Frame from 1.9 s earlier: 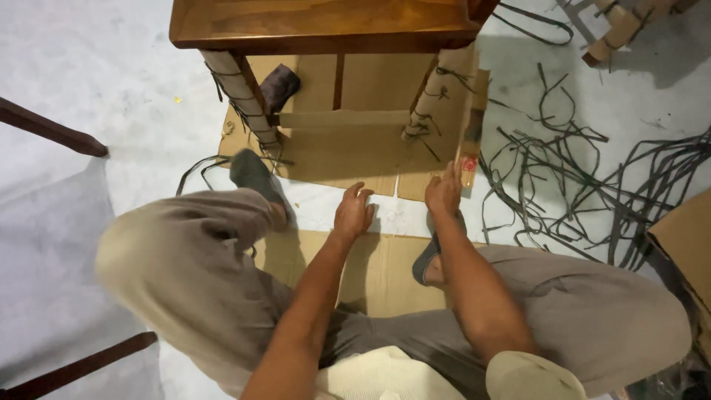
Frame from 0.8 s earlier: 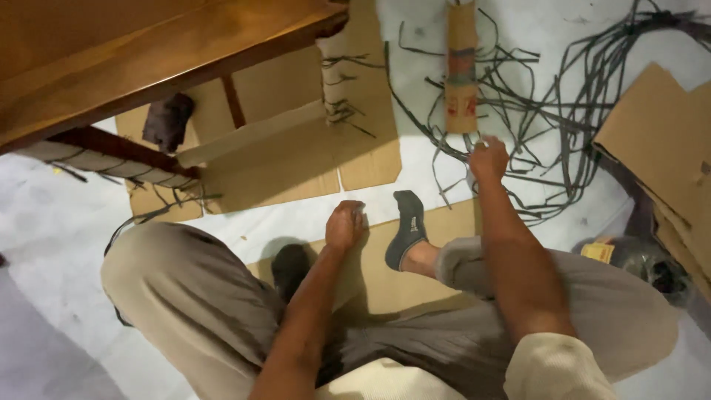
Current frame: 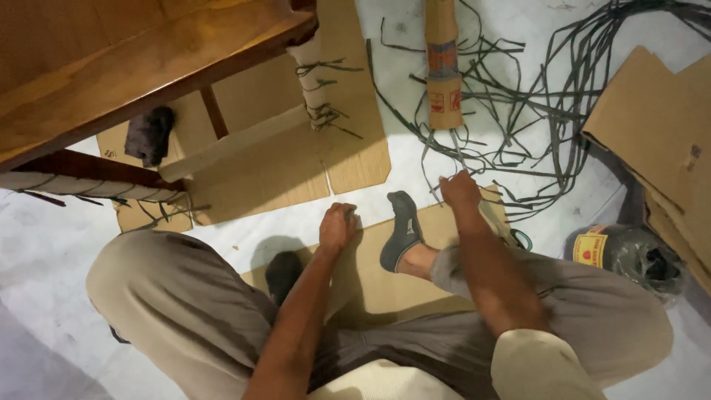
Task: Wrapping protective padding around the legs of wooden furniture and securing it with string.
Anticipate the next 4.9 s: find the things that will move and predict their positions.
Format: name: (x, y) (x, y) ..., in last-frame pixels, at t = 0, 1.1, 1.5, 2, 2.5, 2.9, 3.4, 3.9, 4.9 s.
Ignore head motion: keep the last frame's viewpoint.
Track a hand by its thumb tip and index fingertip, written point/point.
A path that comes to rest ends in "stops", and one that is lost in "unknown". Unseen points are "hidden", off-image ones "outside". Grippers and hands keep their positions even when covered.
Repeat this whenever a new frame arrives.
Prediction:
short black string: (435, 186) (379, 186) (364, 181) (367, 177) (372, 182) (366, 171) (351, 169) (352, 162) (353, 135)
plain cardboard padding strip: (233, 146) (233, 146) (233, 146) (233, 146) (270, 139) (281, 146) (247, 125) (274, 146) (275, 149)
left hand: (353, 218)/(354, 210) (371, 188)/(371, 179) (362, 183)/(358, 167) (364, 185)/(363, 170) (332, 131)/(332, 109) (342, 143)/(341, 129) (340, 109)/(330, 124) (341, 125)/(338, 119) (340, 128)/(343, 116)
right hand: (445, 181)/(458, 182) (367, 210)/(365, 206) (358, 208)/(356, 202) (368, 159)/(369, 158) (359, 160)/(358, 160) (362, 144)/(359, 145) (348, 147)/(348, 150) (344, 147)/(347, 148) (349, 117)/(351, 123)

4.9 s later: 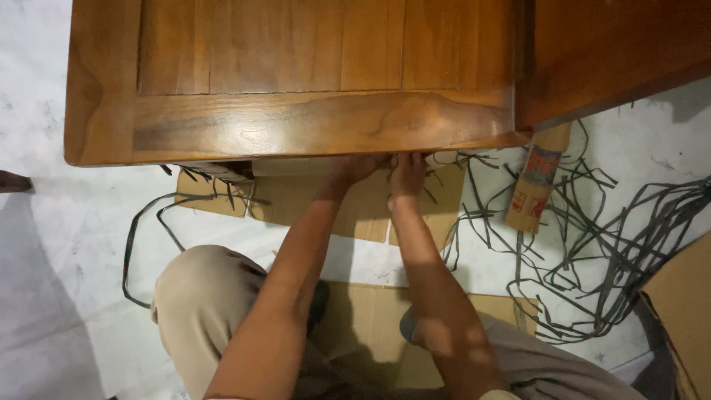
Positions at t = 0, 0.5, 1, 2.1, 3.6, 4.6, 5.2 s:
left hand: (382, 153)/(390, 143) (389, 161)/(383, 159) (391, 151)/(382, 159) (394, 157)/(384, 156) (390, 155)/(376, 162) (394, 167)/(395, 149) (394, 162)/(394, 155)
right hand: (398, 150)/(397, 156) (398, 147)/(386, 155) (405, 177)/(399, 185) (395, 194)/(399, 194) (395, 177)/(391, 169) (399, 175)/(396, 177) (404, 165)/(403, 170)

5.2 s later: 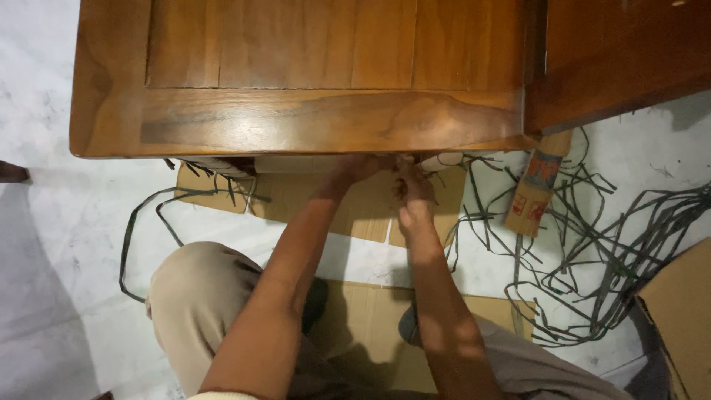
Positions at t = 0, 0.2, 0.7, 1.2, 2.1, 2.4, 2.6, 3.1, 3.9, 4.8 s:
short black string: (397, 166) (396, 165) (396, 167) (395, 165) (392, 161) (392, 161) (391, 159) (394, 159) (393, 161) (396, 150)
left hand: (392, 160)/(392, 153) (390, 154)/(383, 145) (379, 149)/(381, 140) (384, 151)/(383, 139) (390, 162)/(384, 154) (386, 162)/(383, 153) (392, 160)/(383, 157) (388, 159)/(385, 149) stops
right hand: (403, 164)/(402, 168) (399, 173)/(400, 176) (400, 188)/(402, 188) (402, 171)/(403, 165) (399, 166)/(402, 166) (397, 166)/(398, 163) (394, 167)/(392, 161) (399, 167)/(398, 163) (393, 165)/(394, 164) (402, 206)/(403, 205)

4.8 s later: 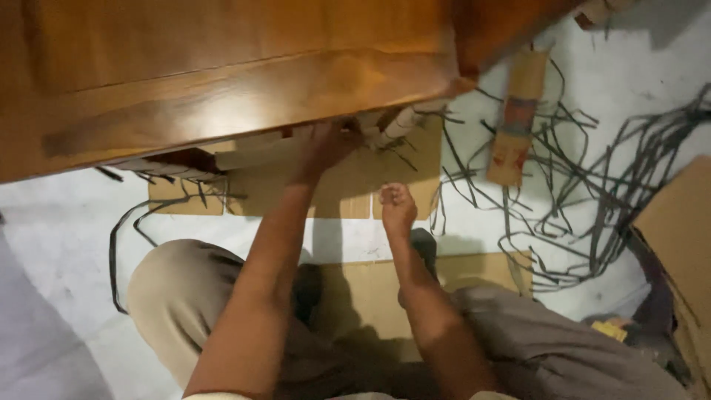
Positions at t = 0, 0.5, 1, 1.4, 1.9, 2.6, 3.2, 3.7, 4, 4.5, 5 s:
short black string: (361, 136) (373, 133) (387, 129) stops
short black string: (441, 209) (438, 192) (438, 203) (389, 187) (380, 168) (369, 180) (361, 172) (360, 169) (360, 162) (357, 127) (366, 123)
plain cardboard padding strip: (291, 149) (310, 157) (317, 166) (317, 166) (327, 147) (322, 131) (321, 137) (324, 137) (321, 132) (318, 128) (318, 125)
left hand: (364, 141)/(359, 135) (357, 138)/(354, 125) (370, 178)/(360, 171) (385, 185)/(388, 190) (361, 139)/(357, 145) (357, 120)/(351, 105) (363, 128)/(353, 133) (361, 140)/(347, 133) (359, 121)/(350, 119) (357, 121)/(352, 119) (362, 128)/(361, 122)
right hand: (386, 191)/(386, 190) (440, 198)/(443, 192) (409, 189)/(409, 181) (395, 179)/(394, 173) (388, 178)/(387, 185) (371, 162)/(369, 165) (368, 147)/(366, 153) (360, 148)/(358, 148) (363, 149)/(357, 146) (374, 119)/(373, 128) (371, 107)/(371, 109)

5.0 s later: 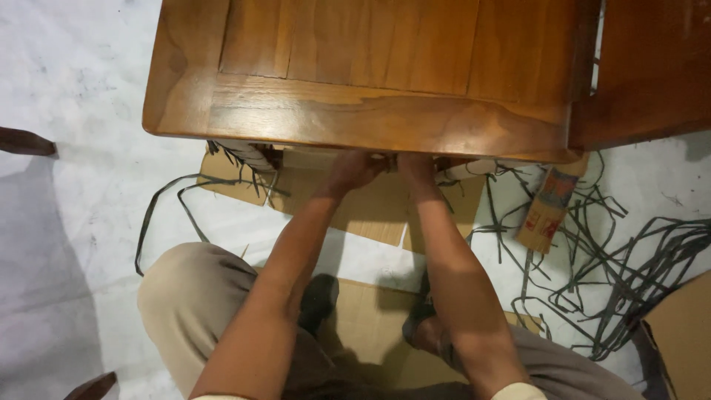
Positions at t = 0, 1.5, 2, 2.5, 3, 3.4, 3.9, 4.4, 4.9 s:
short black string: (391, 163) (385, 178) (383, 175) (388, 173) (392, 167) (393, 167) (390, 167) (392, 167) (385, 166)
left hand: (385, 167)/(385, 161) (386, 161)/(371, 169) (390, 161)/(383, 161) (384, 167)/(388, 162) (386, 168)/(390, 164) (387, 168)/(386, 163) (387, 160)/(385, 157) (390, 163)/(388, 162) (374, 150)/(375, 145)
right hand: (398, 148)/(397, 150) (384, 181)/(380, 187) (382, 188)/(377, 182) (385, 188)/(391, 185) (393, 166)/(397, 167) (396, 166)/(399, 164) (390, 169)/(388, 173) (396, 168)/(398, 172) (389, 174)/(389, 174)

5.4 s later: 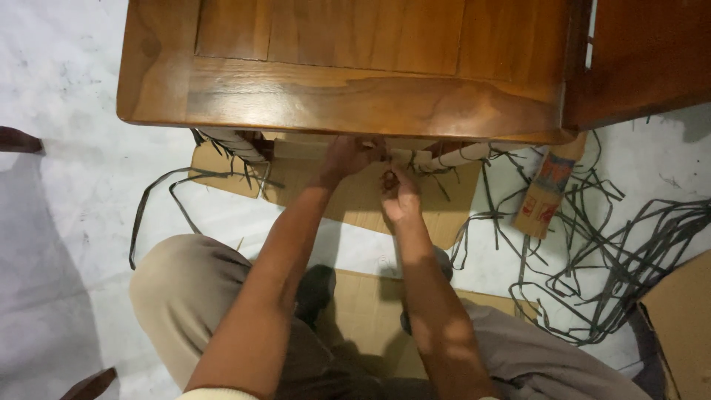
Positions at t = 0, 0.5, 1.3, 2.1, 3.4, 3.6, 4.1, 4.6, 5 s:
short black string: (387, 159) (383, 155) (387, 154) (386, 156) (380, 155) (381, 156) (382, 167) (373, 160) (370, 146)
left hand: (383, 150)/(377, 153) (388, 148)/(380, 149) (385, 158)/(381, 152) (381, 155)/(379, 149) (385, 154)/(379, 147) (384, 151)/(378, 149) (383, 155)/(381, 153) (384, 152)/(386, 150) (395, 202)/(380, 187)
right hand: (394, 163)/(398, 169) (384, 159)/(384, 160) (393, 154)/(396, 155) (387, 160)/(388, 160) (383, 162)/(384, 161) (387, 167)/(384, 174) (383, 190)/(386, 183) (421, 221)/(420, 216) (472, 224)/(481, 226)

